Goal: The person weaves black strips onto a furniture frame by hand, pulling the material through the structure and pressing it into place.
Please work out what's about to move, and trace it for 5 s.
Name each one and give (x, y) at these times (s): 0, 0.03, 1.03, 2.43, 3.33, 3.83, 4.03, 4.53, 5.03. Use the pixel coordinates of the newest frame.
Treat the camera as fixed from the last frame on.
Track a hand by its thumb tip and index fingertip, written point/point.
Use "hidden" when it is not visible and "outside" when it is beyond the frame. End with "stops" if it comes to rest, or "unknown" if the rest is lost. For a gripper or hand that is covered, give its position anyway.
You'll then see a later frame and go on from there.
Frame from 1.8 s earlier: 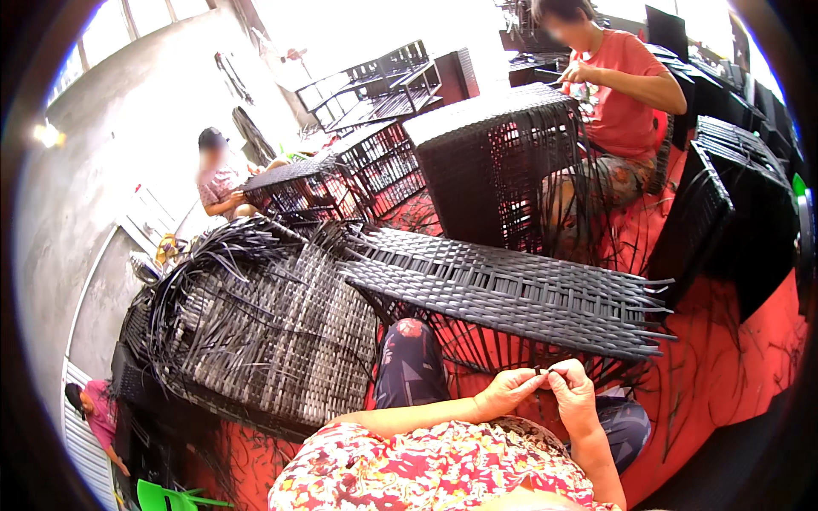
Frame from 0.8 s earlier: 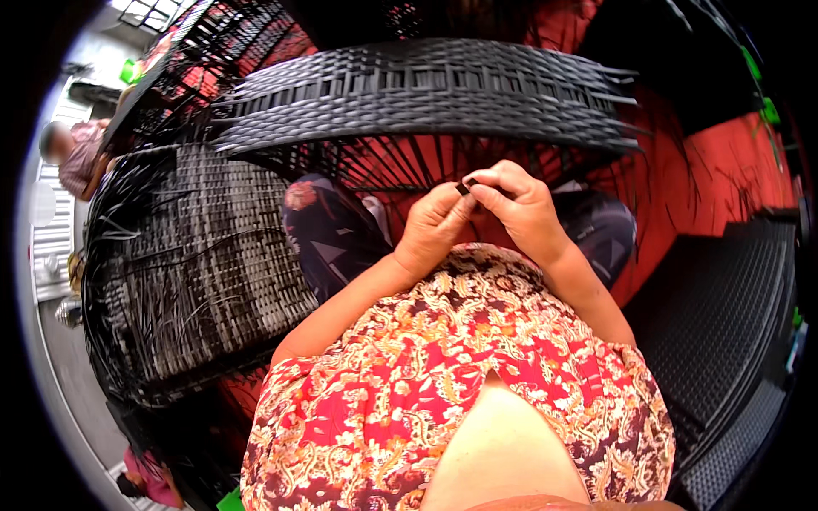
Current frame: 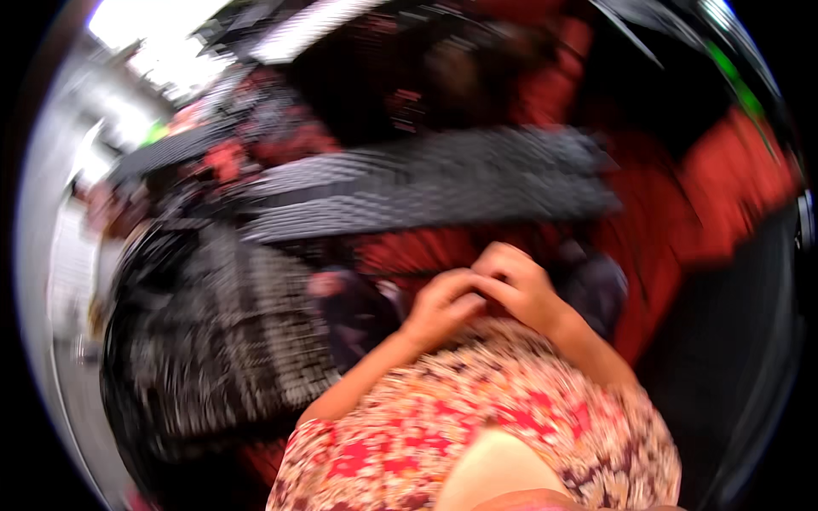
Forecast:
black plastic weaving strip: (479, 270) (479, 270) (482, 322) (664, 259) (603, 177) (602, 195) (594, 197) (587, 196) (581, 181)
left hand: (480, 295)/(483, 285) (480, 296)/(483, 288) (475, 321)/(461, 334) (473, 285)/(473, 286) (580, 177)/(594, 168) (582, 184)/(587, 183) (586, 185)/(588, 183) (582, 187)/(591, 185) (557, 195)/(564, 190)
right hand: (483, 285)/(486, 281) (489, 285)/(492, 282) (484, 334)/(486, 338) (684, 213)/(680, 213) (618, 185)/(617, 195) (609, 203)/(605, 211) (600, 204)/(597, 210) (591, 201)/(589, 204) (585, 199)/(585, 202)

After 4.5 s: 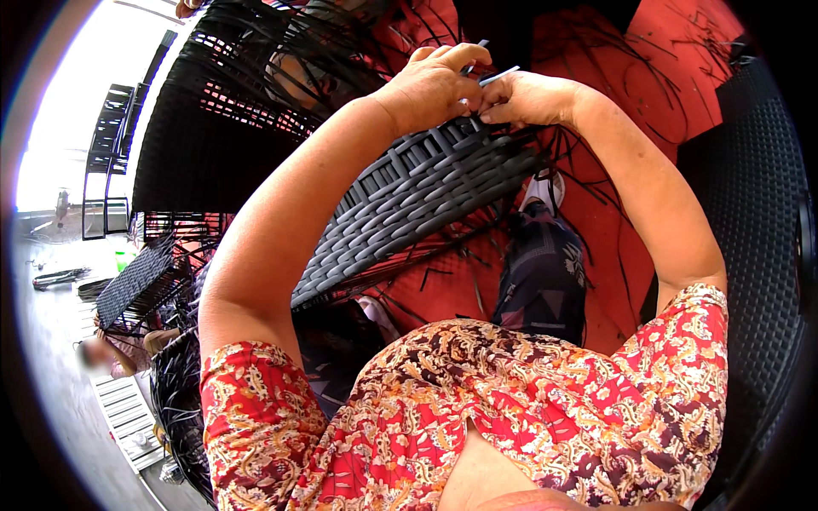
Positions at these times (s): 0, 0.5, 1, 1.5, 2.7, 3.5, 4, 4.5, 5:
black plastic weaving strip: (476, 118) (459, 106) (457, 112) (460, 111) (484, 111) (469, 118) (458, 117) (461, 121) (459, 114)
left hand: (464, 112)/(473, 103) (439, 140)/(443, 129) (453, 151)/(456, 141) (456, 154)/(453, 146) (457, 124)/(468, 118) (456, 113)/(463, 111) (449, 143)/(448, 127) (458, 139)/(452, 124) (455, 137)/(450, 129)
right hand: (482, 121)/(485, 124) (477, 121)/(481, 123) (476, 121)/(483, 123) (477, 122)/(486, 126) (495, 114)/(504, 125) (472, 123)/(471, 121) (468, 125)/(471, 127) (470, 126)/(476, 128) (468, 125)/(479, 126)

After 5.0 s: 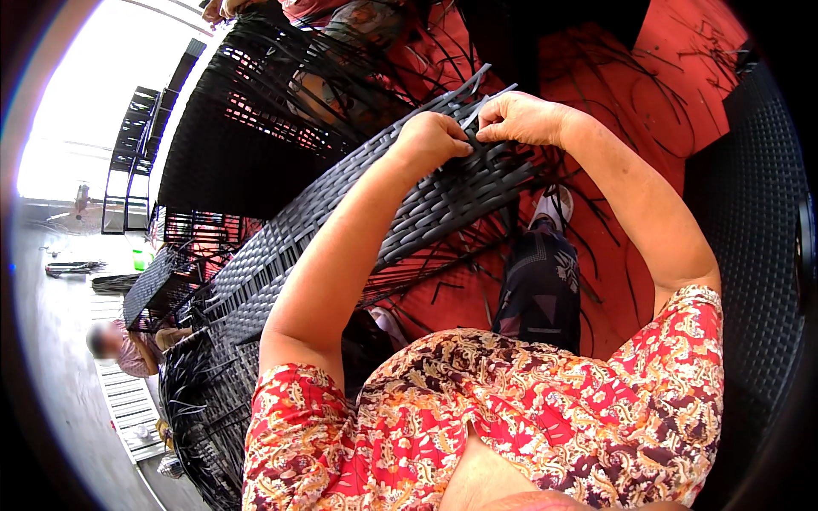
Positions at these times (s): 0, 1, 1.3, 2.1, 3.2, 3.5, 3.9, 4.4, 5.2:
black plastic weaving strip: (472, 129) (438, 127) (436, 128) (430, 120) (427, 123) (429, 130) (425, 129) (424, 124) (390, 149)
left hand: (468, 152)/(463, 144) (427, 134)/(425, 135) (427, 147)/(431, 153) (413, 137)/(421, 140) (422, 137)/(426, 128) (427, 136)/(427, 136) (421, 134)/(422, 135) (413, 129)/(412, 134) (384, 152)/(384, 159)
right hand: (481, 140)/(491, 141) (442, 111)/(457, 121) (443, 106)/(464, 116) (439, 102)/(460, 107) (434, 121)/(449, 119) (436, 122)/(450, 120) (434, 121)/(446, 120) (436, 120)/(432, 108) (397, 138)/(414, 139)

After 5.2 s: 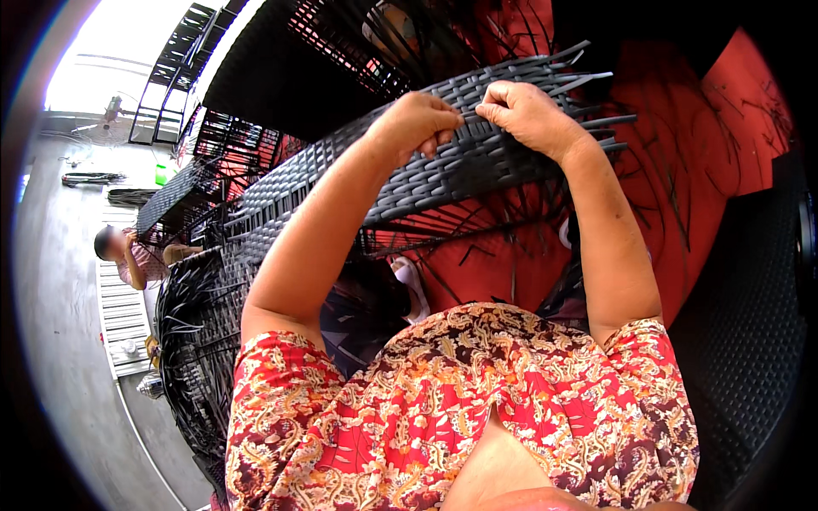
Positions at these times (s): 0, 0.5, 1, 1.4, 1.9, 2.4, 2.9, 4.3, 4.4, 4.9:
black plastic weaving strip: (469, 118) (473, 107) (477, 106) (477, 109) (479, 108) (473, 100) (442, 111) (442, 116) (441, 121) (433, 123)
left hand: (462, 119)/(459, 125) (453, 111)/(467, 116) (453, 110)/(468, 110) (470, 115)/(476, 110) (478, 118)/(476, 121) (469, 111)/(464, 116) (438, 115)/(437, 117) (433, 126)/(441, 117) (437, 128)/(441, 126) (432, 128)/(428, 130)
right hand: (480, 109)/(495, 115) (484, 92)/(496, 96) (491, 96)/(504, 98) (482, 104)/(493, 104) (484, 108)/(492, 104) (488, 95)/(485, 93) (445, 110)/(457, 110) (450, 118)/(457, 115) (449, 121)/(454, 117) (439, 123)/(445, 116)

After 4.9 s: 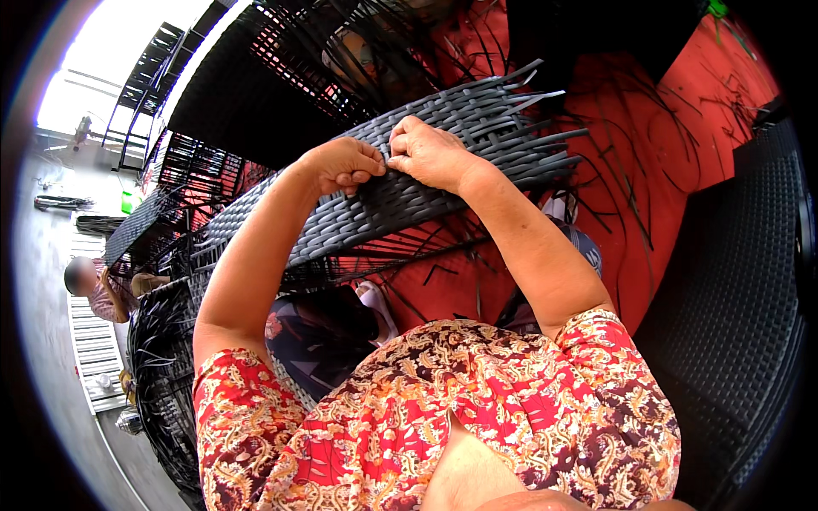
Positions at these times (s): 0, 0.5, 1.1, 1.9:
left hand: (385, 169)/(382, 171) (370, 172)/(367, 175) stops
right hand: (391, 164)/(396, 156) (388, 146)/(388, 141) (386, 155)/(400, 161) (381, 156)/(396, 162)

